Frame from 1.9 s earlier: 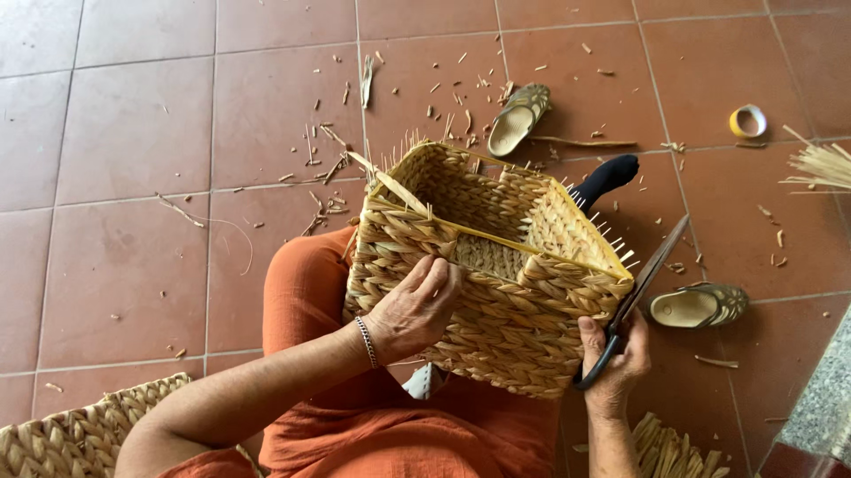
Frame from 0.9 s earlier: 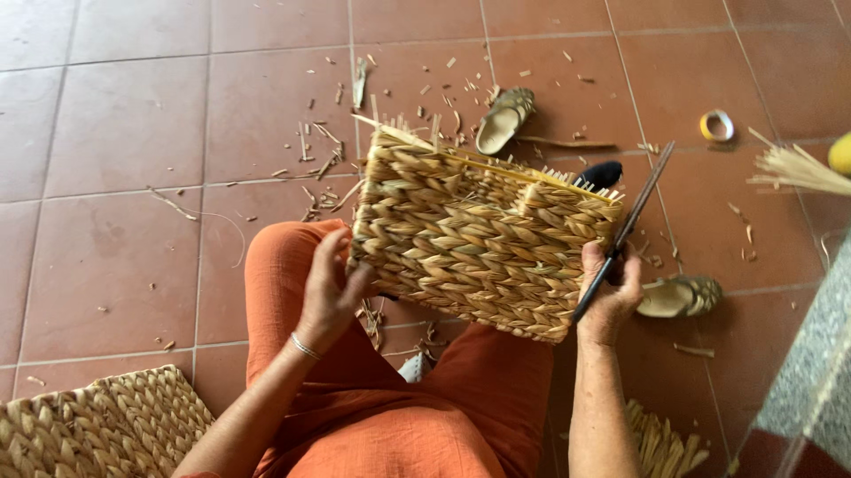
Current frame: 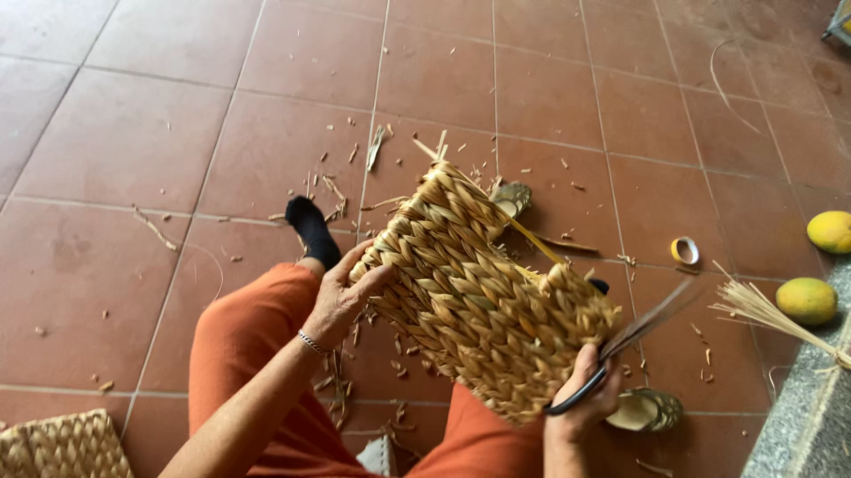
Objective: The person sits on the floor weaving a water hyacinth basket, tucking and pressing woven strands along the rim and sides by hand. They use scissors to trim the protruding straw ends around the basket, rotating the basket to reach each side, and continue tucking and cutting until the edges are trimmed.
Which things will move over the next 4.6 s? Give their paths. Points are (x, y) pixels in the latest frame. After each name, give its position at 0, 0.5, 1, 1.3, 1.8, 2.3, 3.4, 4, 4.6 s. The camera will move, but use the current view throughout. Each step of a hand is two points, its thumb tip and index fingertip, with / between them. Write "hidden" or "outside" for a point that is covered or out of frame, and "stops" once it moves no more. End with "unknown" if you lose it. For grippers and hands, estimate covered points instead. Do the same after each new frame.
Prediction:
woven water hyacinth basket: (481, 292) (449, 265) (429, 226) (433, 232) (429, 225) (428, 234) stops
large black-handled scissors: (609, 353) (508, 402) (465, 375) (514, 416) (444, 453) (432, 437) (419, 429) (423, 428) (431, 416)
left hand: (384, 269)/(382, 244) (398, 278)/(398, 229) (391, 280)/(395, 235) (379, 339)/(391, 305) (411, 338)/(409, 320) (418, 347)/(414, 342) (408, 344)/(402, 343) (400, 355)/(390, 356) (413, 332)/(405, 333)
right hand: (588, 346)/(604, 344) (514, 388)/(510, 382) (465, 356)/(453, 362) (515, 419)/(503, 401) (476, 458)/(421, 442) (472, 431)/(407, 432) (450, 420)/(394, 443) (458, 426)/(403, 455) (472, 414)/(404, 412)

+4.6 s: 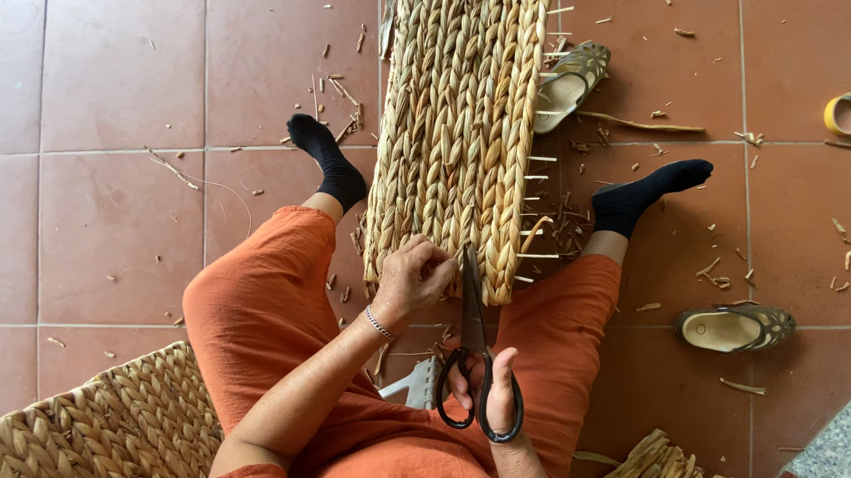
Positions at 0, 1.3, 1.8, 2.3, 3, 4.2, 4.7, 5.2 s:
woven water hyacinth basket: (456, 149) (456, 155) (455, 157) (456, 156) (456, 145) (456, 145) (456, 145) (461, 131)
large black-handled scissors: (475, 349) (479, 385) (472, 380) (470, 372) (506, 390) (490, 379) (504, 325) (474, 274)
left hand: (449, 262)/(441, 264) (452, 268)/(453, 261) (449, 274)/(446, 269) (448, 273)/(445, 269) (446, 307)/(446, 301) (449, 311)/(441, 322) (444, 250)/(444, 249) (439, 173)/(453, 160)
right hand: (519, 350)/(446, 343) (519, 391)/(456, 379) (518, 377)/(446, 379) (516, 372)/(445, 374) (552, 411)/(485, 413) (521, 388)/(470, 376) (539, 330)/(479, 314) (508, 263)/(445, 274)

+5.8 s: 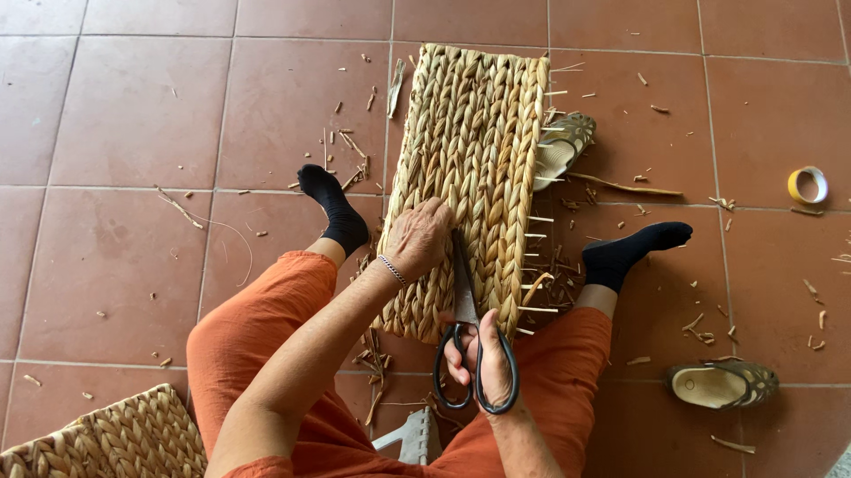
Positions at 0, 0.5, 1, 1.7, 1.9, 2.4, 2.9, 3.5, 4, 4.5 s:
large black-handled scissors: (468, 320) (464, 321) (465, 319) (459, 312) (458, 314) (457, 311) (455, 317) (458, 343) (517, 319) (496, 298)
right hand: (500, 311)/(438, 320) (500, 313)/(435, 321) (500, 309)/(436, 317) (491, 307)/(430, 317) (488, 307)/(430, 320) (493, 306)/(430, 314) (490, 312)/(427, 318) (496, 339)/(435, 354) (497, 349)/(537, 308) (499, 326)/(514, 285)

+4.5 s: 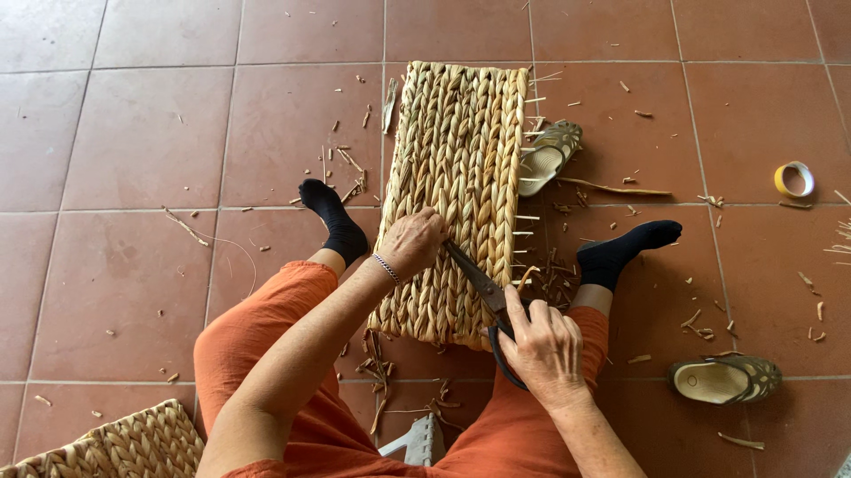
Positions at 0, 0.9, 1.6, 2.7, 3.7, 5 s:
large black-handled scissors: (495, 300) (499, 297) (562, 254) (547, 251) (555, 329) (516, 366)
left hand: (444, 233)/(436, 233) (419, 197)/(418, 204) (464, 195)/(459, 185) (426, 178)/(428, 182) (397, 263)/(378, 237) (405, 272)/(383, 245)
right hand: (498, 328)/(511, 287) (487, 323)/(512, 278) (544, 278)/(579, 237) (532, 263)/(554, 231) (540, 346)/(561, 315) (517, 389)/(509, 356)

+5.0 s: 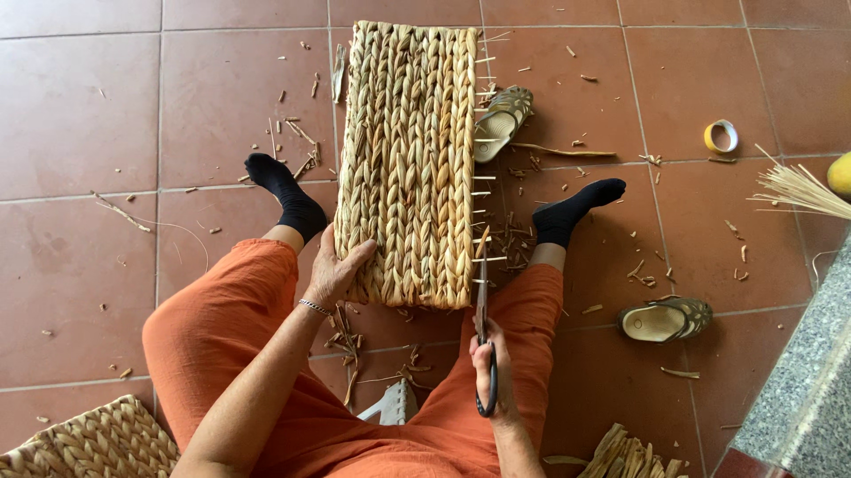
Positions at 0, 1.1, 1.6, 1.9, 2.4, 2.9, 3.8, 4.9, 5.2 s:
large black-handled scissors: (483, 325) (484, 305) (484, 307) (488, 300) (485, 285) (484, 270) (481, 267) (486, 245) (485, 237)
right hand: (485, 346)/(476, 318) (483, 320)/(487, 291) (477, 312)/(476, 301) (484, 308)/(488, 285) (478, 290)/(479, 282) (479, 275)/(484, 257) (476, 269)/(471, 269) (489, 254)/(486, 240) (486, 242)/(475, 247)

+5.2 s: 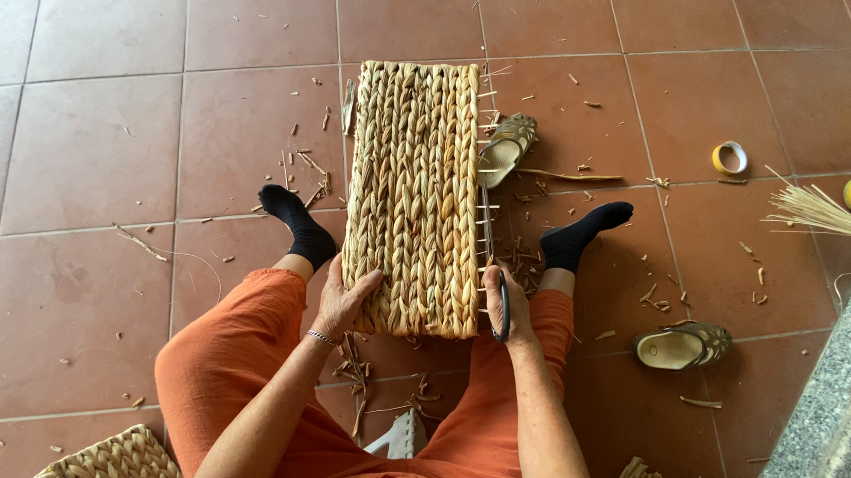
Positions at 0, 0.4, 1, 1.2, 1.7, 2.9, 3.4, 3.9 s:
large black-handled scissors: (493, 263) (495, 262) (492, 249) (491, 249) (500, 236) (500, 250) (492, 217) (492, 205)
right hand: (494, 268)/(483, 273) (497, 267)/(483, 277) (494, 253)/(481, 265) (492, 252)/(481, 259) (509, 239)/(499, 263) (523, 248)/(500, 264) (503, 219)/(495, 242) (497, 204)/(489, 230)

